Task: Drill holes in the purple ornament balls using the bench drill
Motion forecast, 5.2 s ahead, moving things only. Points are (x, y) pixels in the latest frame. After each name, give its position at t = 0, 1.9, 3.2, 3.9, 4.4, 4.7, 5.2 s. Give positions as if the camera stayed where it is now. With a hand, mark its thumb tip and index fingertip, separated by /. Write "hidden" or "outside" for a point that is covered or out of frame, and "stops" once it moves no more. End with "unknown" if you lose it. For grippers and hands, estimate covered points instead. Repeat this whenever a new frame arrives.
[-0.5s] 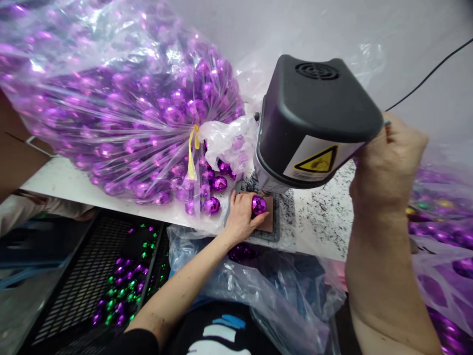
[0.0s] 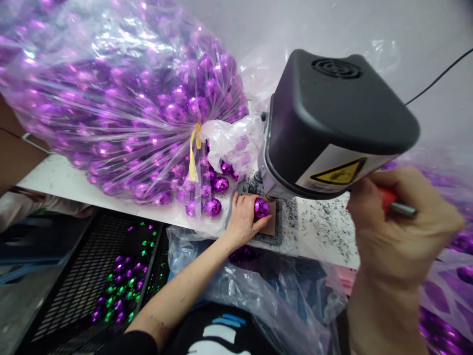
drill feed lever with red grip: (386, 200) hidden (392, 143) (397, 144) (398, 143) (403, 160) (353, 228)
purple ornament ball: (214, 207) (214, 207) (227, 203) (250, 209) (260, 209) stops
left hand: (266, 215)/(262, 201) (265, 218)/(257, 201) (227, 204)/(227, 190) (259, 214)/(250, 197) (265, 216)/(262, 201) stops

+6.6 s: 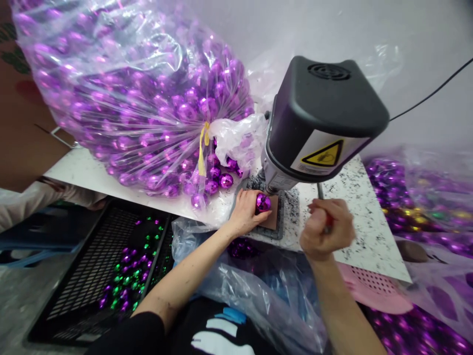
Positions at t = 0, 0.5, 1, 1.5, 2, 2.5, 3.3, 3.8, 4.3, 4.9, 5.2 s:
drill feed lever with red grip: (325, 219) (390, 130) (386, 135) (387, 129) (390, 128) (388, 131) (390, 129) (392, 127) (356, 207) (330, 216) (314, 209)
purple ornament ball: (263, 203) (247, 251) hidden hidden hidden hidden hidden hidden hidden hidden hidden
purple ornament ball: (226, 181) (226, 181) (231, 178) (237, 199) (246, 198) (253, 199) (263, 203) stops
left hand: (268, 209)/(264, 196) (260, 267)/(255, 240) (230, 183)/(233, 173) (232, 191)/(240, 189) (254, 203)/(248, 190) (260, 204)/(254, 186) (269, 211)/(266, 194) stops
right hand: (315, 203)/(315, 195) (372, 111)/(358, 143) (383, 108)/(358, 144) (380, 107)/(355, 143) (386, 109)/(356, 142) (385, 105)/(356, 142) (387, 106)/(357, 143) (391, 109)/(358, 143) (342, 195)/(335, 187) (314, 211)/(317, 202) (305, 210)/(307, 202)

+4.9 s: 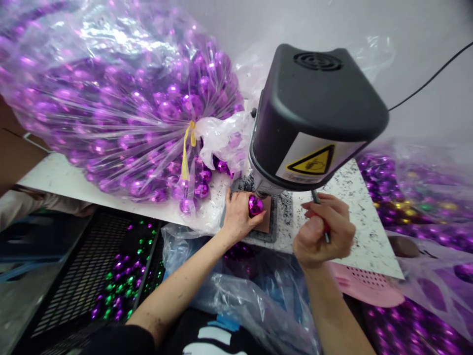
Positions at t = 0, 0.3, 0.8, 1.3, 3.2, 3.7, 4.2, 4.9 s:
drill feed lever with red grip: (323, 223) (306, 214) (376, 142) (374, 142) hidden hidden (378, 138) (375, 139)
purple ornament ball: (186, 205) (186, 205) (186, 205) (187, 209) (218, 202) (243, 202) (255, 204) (257, 204)
left hand: (262, 210)/(255, 199) (262, 210)/(255, 198) (258, 220)/(250, 205) (192, 216)/(188, 206) (210, 197)/(217, 201) (253, 207)/(246, 193) (261, 211)/(255, 196) (261, 211)/(257, 196)
right hand: (306, 217)/(309, 208) (297, 215)/(299, 207) (357, 116)/(347, 142) (354, 114)/(362, 152) unknown

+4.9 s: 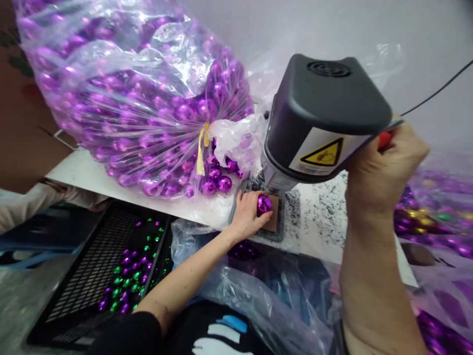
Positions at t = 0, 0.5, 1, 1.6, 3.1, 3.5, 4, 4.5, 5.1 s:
drill feed lever with red grip: (384, 138) (397, 127) (398, 127) (377, 191) (332, 221) (377, 179) (393, 132) stops
purple ornament ball: (224, 183) (224, 183) (224, 183) (224, 183) (224, 183) (224, 183) (224, 183) (230, 184) (241, 206)
left hand: (268, 211)/(265, 195) (271, 210)/(264, 197) (269, 209)/(264, 197) (269, 209)/(263, 198) (268, 209)/(263, 196) (269, 209)/(264, 196) (241, 220)/(236, 203) (237, 191)/(231, 176) (235, 198)/(244, 196)
right hand: (357, 115)/(353, 138) (361, 115)/(349, 139) (352, 116)/(350, 144) (351, 176)/(342, 189) (311, 211)/(311, 205) (360, 167)/(341, 167) (377, 111)/(352, 143) (371, 110)/(351, 142) (370, 111)/(355, 137)

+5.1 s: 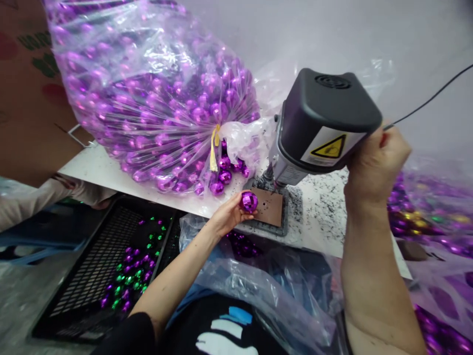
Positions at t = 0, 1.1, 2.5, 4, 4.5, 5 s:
drill feed lever with red grip: (384, 130) (385, 129) (337, 207) hidden hidden hidden
purple ornament ball: (249, 202) (266, 202) (268, 202) hidden hidden hidden
purple ornament ball: (225, 177) (225, 177) (225, 177) (225, 177) (225, 177) (240, 178)
left hand: (244, 193)/(251, 193) (274, 210)/(270, 194) (275, 210)/(269, 194) unknown
right hand: (366, 116)/(354, 138) (370, 113)/(351, 138) (329, 201)/(324, 195) unknown

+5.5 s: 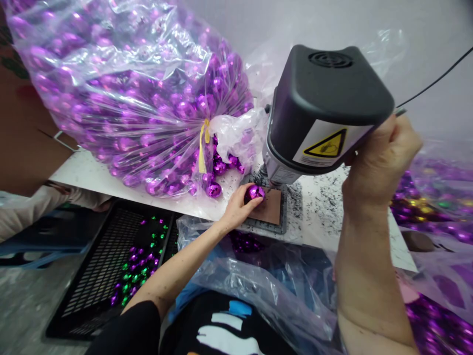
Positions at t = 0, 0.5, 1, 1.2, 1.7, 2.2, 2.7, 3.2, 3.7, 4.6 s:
drill feed lever with red grip: (395, 115) (397, 115) (367, 191) (351, 206) (342, 208) (338, 211) (316, 205) (391, 128) (385, 130) (385, 127)
purple ornament ball: (255, 194) (265, 199) (265, 200) (265, 201) (265, 200) (265, 200) (265, 200) (257, 224) hidden hidden
purple ornament ball: (213, 189) (213, 189) (213, 189) (213, 189) (213, 189) (213, 189) (213, 189) (213, 189) (215, 186) (256, 197)
left hand: (260, 197)/(256, 185) (271, 205)/(266, 190) (272, 205)/(266, 192) (271, 205)/(266, 192) (271, 205)/(267, 191) (271, 205)/(267, 192) (271, 206)/(267, 192) (264, 234)/(261, 211) (217, 194)/(221, 185) (264, 203)/(258, 189)
right hand: (379, 101)/(356, 133) (381, 101)/(354, 132) (344, 181)/(337, 181) (328, 192)/(331, 185) (324, 190)/(327, 187) (323, 193)/(319, 198) (306, 197)/(311, 193) (363, 100)/(361, 133) (362, 102)/(358, 133) (366, 99)/(357, 130)

